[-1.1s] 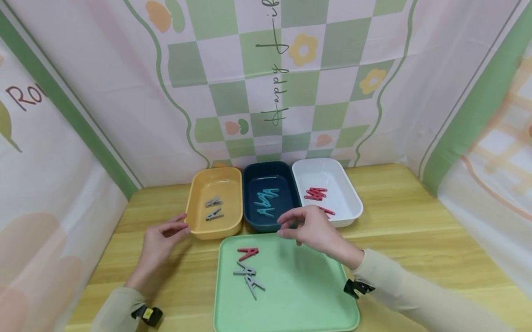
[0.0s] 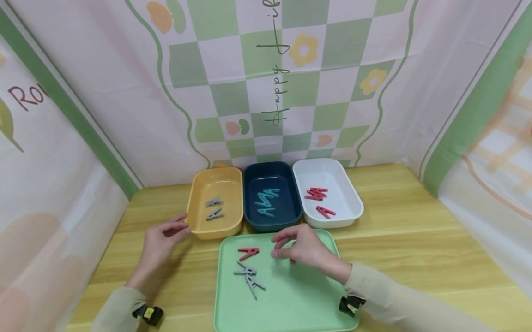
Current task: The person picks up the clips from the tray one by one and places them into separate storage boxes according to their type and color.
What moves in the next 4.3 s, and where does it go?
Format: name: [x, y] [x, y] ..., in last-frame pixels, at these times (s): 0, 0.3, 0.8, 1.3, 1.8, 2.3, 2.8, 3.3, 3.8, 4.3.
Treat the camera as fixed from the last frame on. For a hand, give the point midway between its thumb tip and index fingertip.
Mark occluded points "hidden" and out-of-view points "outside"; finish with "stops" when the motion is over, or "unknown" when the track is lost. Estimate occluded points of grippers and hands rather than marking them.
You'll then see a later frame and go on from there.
right hand: [283, 247] [279, 248] [270, 248] [267, 250] [266, 250] [266, 253] [266, 254] [267, 255] [267, 253] [271, 244]

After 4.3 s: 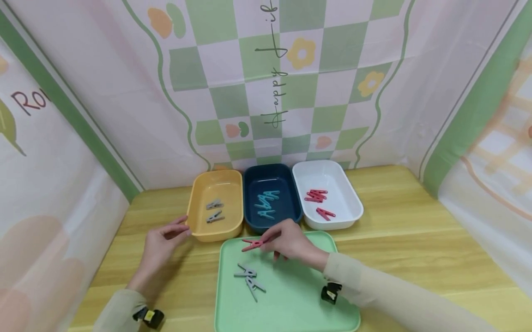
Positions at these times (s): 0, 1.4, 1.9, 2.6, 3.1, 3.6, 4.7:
red clothespin: [253, 244] [294, 207] [311, 196] [317, 195] [317, 205] stops
right hand: [271, 246] [314, 210] [330, 199] [336, 196] [338, 197] [330, 204] [309, 241]

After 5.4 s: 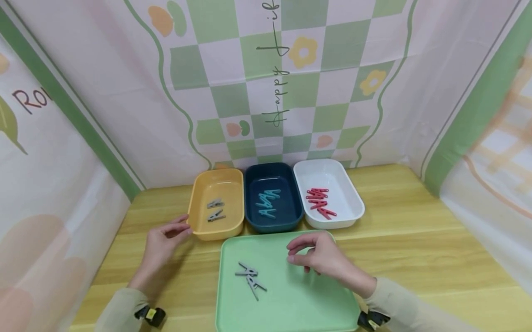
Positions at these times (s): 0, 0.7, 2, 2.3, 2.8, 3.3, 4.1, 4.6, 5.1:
gray clothespin: [255, 286] [255, 286] [255, 286] [255, 286] [252, 287] [257, 280] [257, 279] [258, 273] [264, 261]
right hand: [299, 253] [284, 262] [271, 279] [271, 281] [267, 284] [276, 281] [269, 278] [274, 272] [279, 258]

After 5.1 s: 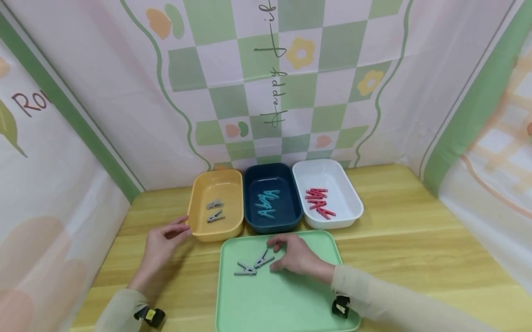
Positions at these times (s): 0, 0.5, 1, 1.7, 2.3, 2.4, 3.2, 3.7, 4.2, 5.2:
gray clothespin: [263, 261] [262, 262] [262, 259] [255, 242] [244, 221] [241, 218] [212, 210] [208, 210] [202, 213] [211, 228]
right hand: [279, 258] [278, 259] [278, 255] [274, 240] [262, 221] [259, 218] [229, 208] [223, 209] [219, 212] [220, 213]

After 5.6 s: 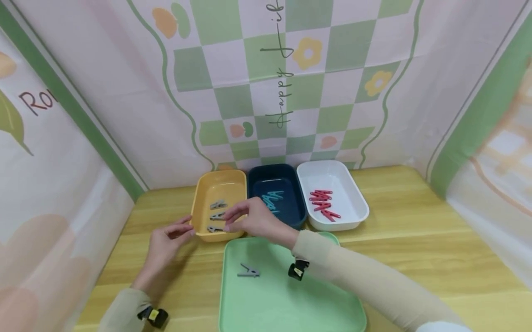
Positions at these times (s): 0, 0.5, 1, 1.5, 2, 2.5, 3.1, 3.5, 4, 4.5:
gray clothespin: [249, 272] [249, 272] [249, 272] [249, 272] [249, 272] [249, 271] [250, 271] [249, 267] [248, 262] [248, 247]
right hand: [235, 224] [258, 242] [272, 253] [269, 259] [263, 263] [264, 271] [264, 274] [264, 269] [264, 261] [264, 246]

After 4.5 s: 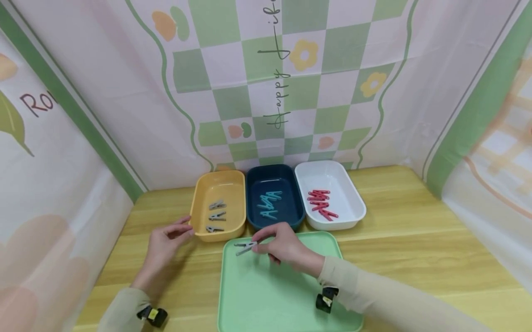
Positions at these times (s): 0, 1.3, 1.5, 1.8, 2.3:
gray clothespin: [247, 246] [222, 213] [219, 207] [215, 206] [212, 206]
right hand: [263, 245] [242, 212] [238, 208] [232, 205] [226, 204]

